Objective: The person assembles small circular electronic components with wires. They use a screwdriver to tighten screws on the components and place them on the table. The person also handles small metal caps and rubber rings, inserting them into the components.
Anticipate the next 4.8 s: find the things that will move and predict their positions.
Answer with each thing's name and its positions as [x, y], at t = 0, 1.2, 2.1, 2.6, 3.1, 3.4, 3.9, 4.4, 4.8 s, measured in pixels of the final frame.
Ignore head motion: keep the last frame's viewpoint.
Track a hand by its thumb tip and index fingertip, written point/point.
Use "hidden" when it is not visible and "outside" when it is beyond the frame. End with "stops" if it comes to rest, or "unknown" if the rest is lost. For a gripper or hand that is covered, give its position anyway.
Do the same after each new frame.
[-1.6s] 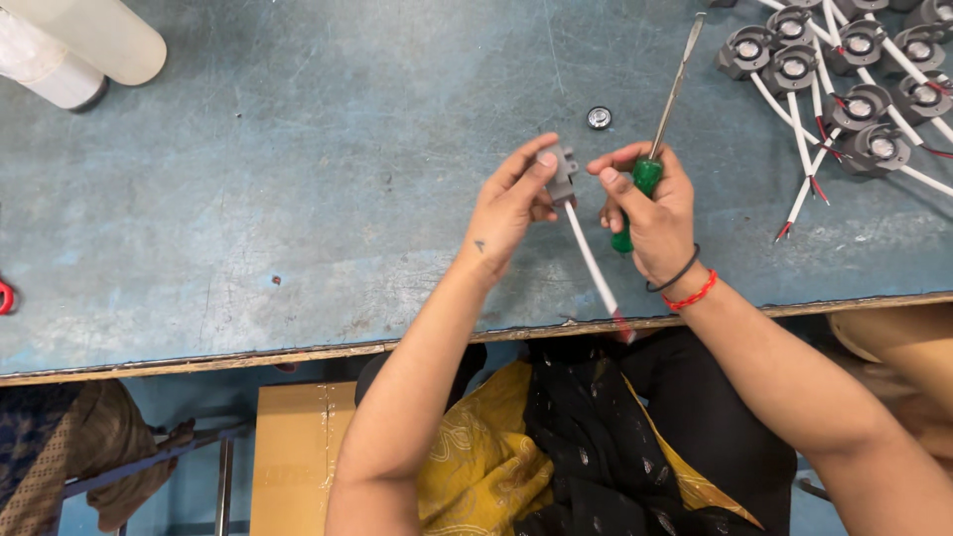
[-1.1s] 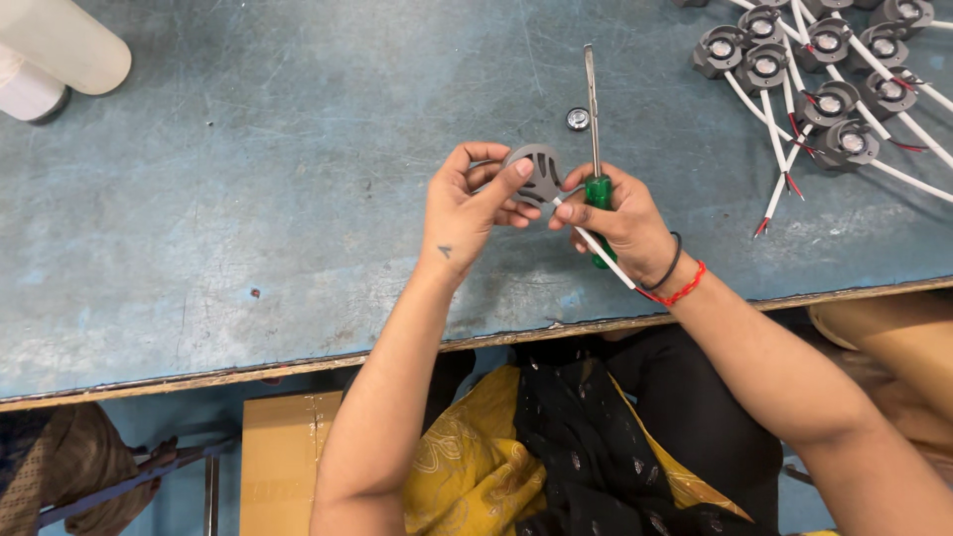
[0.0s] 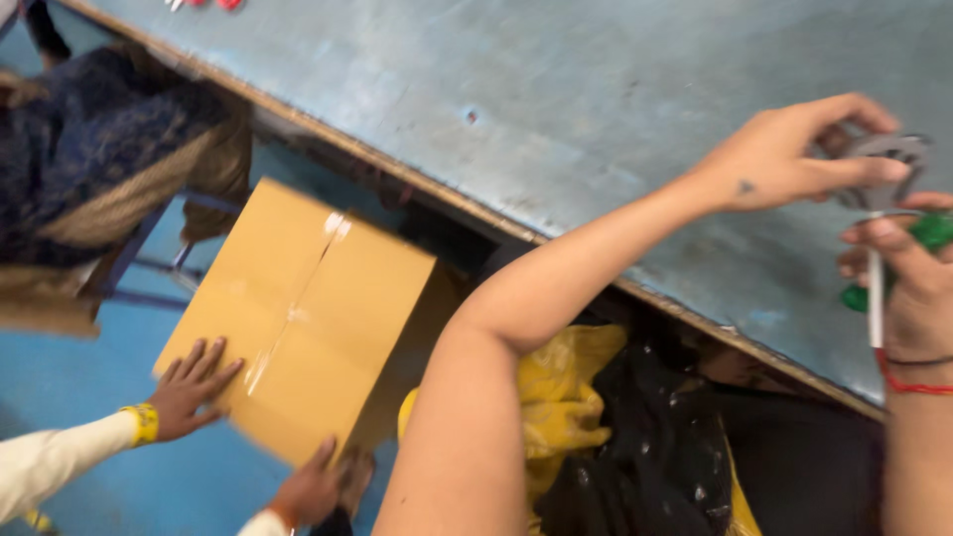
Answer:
green-handled screwdriver: [926, 235] hidden [910, 324] outside outside [851, 269] [780, 202] [722, 149] [752, 158]
gray round housing with white cable: [882, 168] [834, 222] [877, 277] outside outside stops
left hand: [899, 175]/[904, 127] [821, 235]/[832, 208] [687, 222]/[700, 196] [680, 216]/[674, 190] [720, 198]/[725, 161] [797, 147]/[833, 109] unknown
right hand: [879, 232]/[897, 219] [813, 232]/[836, 231] [877, 322]/[929, 329] [936, 346]/outside [923, 362]/[921, 363] [813, 293]/[816, 292] [740, 216]/[756, 210] [702, 163]/[716, 156] [721, 190]/[725, 185]

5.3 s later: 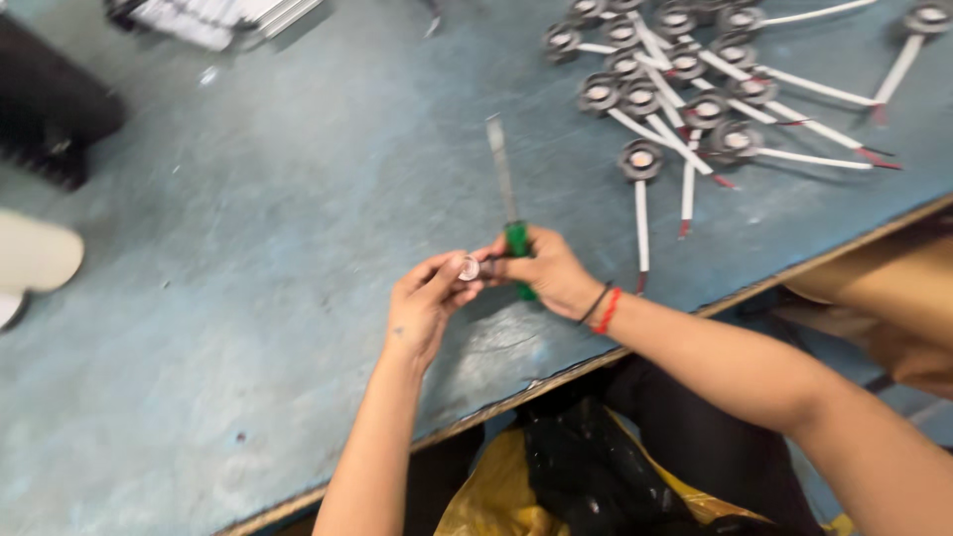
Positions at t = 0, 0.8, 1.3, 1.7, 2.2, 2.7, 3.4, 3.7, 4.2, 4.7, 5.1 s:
green-handled screwdriver: [512, 216] [524, 205] [519, 209] [528, 206] [537, 211] [533, 229] [518, 215] [512, 226] [516, 233] [528, 243] [544, 269]
small black ring: [469, 270] [484, 264] [479, 268] [484, 265] [488, 261] [484, 271] [465, 260] [473, 266] [474, 264] [487, 264] [491, 270]
small clear round lens: [469, 270] [485, 264] [480, 267] [484, 265] [489, 261] [484, 271] [490, 265] [484, 264] [481, 267] [488, 266] [492, 270]
left hand: [455, 262]/[465, 257] [482, 265]/[478, 257] [479, 266]/[472, 259] [481, 269]/[482, 255] [481, 267]/[477, 251] [472, 273]/[474, 264] [469, 268]/[466, 268] [481, 271]/[470, 265] [481, 275]/[474, 252] [483, 276]/[481, 255] [490, 282]/[489, 265]
right hand: [493, 262]/[496, 253] [504, 251]/[498, 248] [503, 246]/[489, 249] [501, 259]/[494, 249] [505, 265]/[502, 252] [502, 275]/[500, 261] [498, 262]/[496, 251] [495, 268]/[497, 258] [496, 273]/[497, 267] [497, 272]/[496, 250] [503, 273]/[511, 265]

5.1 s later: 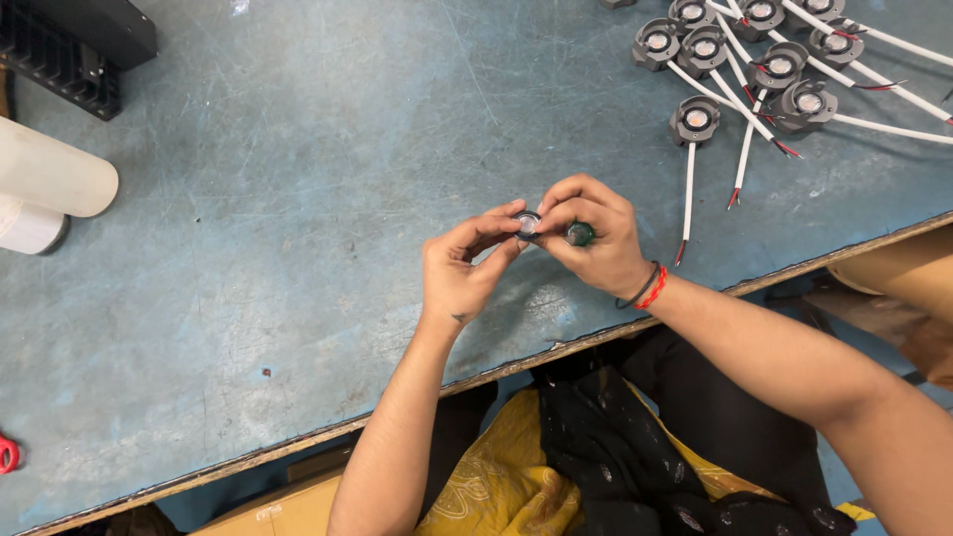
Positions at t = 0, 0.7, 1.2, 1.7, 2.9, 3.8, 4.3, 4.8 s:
green-handled screwdriver: [578, 231] [572, 217] [578, 179] [564, 179] [610, 130] [781, 216] [686, 173] [834, 70]
small black ring: [527, 225] [508, 222] [512, 247] [472, 222] [512, 203] stops
left hand: [519, 241]/[521, 223] [501, 229]/[498, 206] [511, 240]/[506, 224] [491, 210]/[475, 194] [470, 216]/[428, 173] [543, 332]/[526, 275] [559, 352]/[549, 295] [551, 349]/[546, 294]
right hand: [534, 233]/[544, 225] [534, 220]/[535, 208] [543, 197]/[545, 189] [542, 204]/[544, 188] [579, 152]/[587, 150] [727, 232]/[724, 210] [640, 188]/[647, 193] [807, 95]/[817, 78]

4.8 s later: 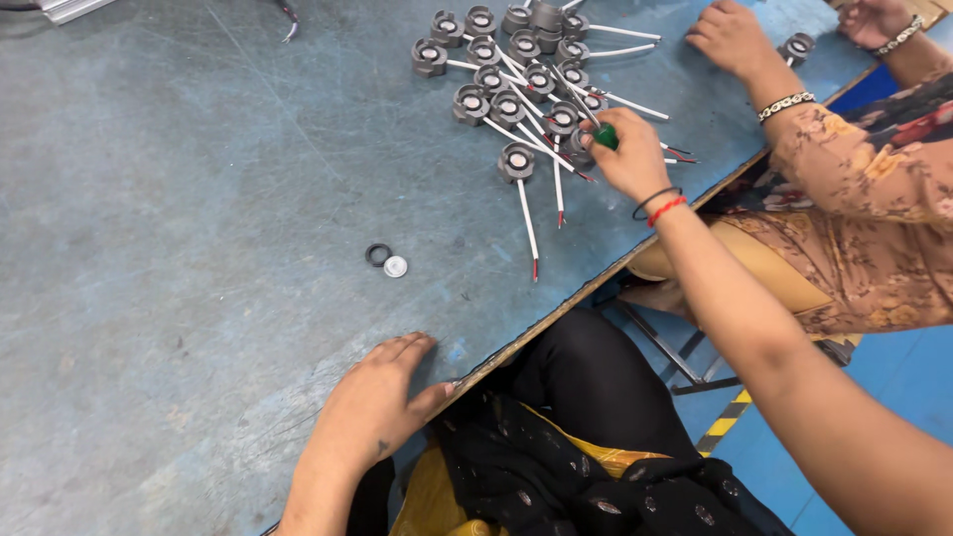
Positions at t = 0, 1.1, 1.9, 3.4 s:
green-handled screwdriver: [594, 122] [515, 197] [397, 247] [374, 315]
gray round housing with white cable: [584, 144] [473, 189] [230, 299] [230, 308]
left hand: [447, 388]/[428, 336] [403, 304]/[386, 258] [167, 289]/[239, 260] [183, 307]/[201, 269]
right hand: [583, 140]/[586, 128] [481, 221]/[489, 202] [400, 283]/[405, 276] [384, 338]/[394, 332]

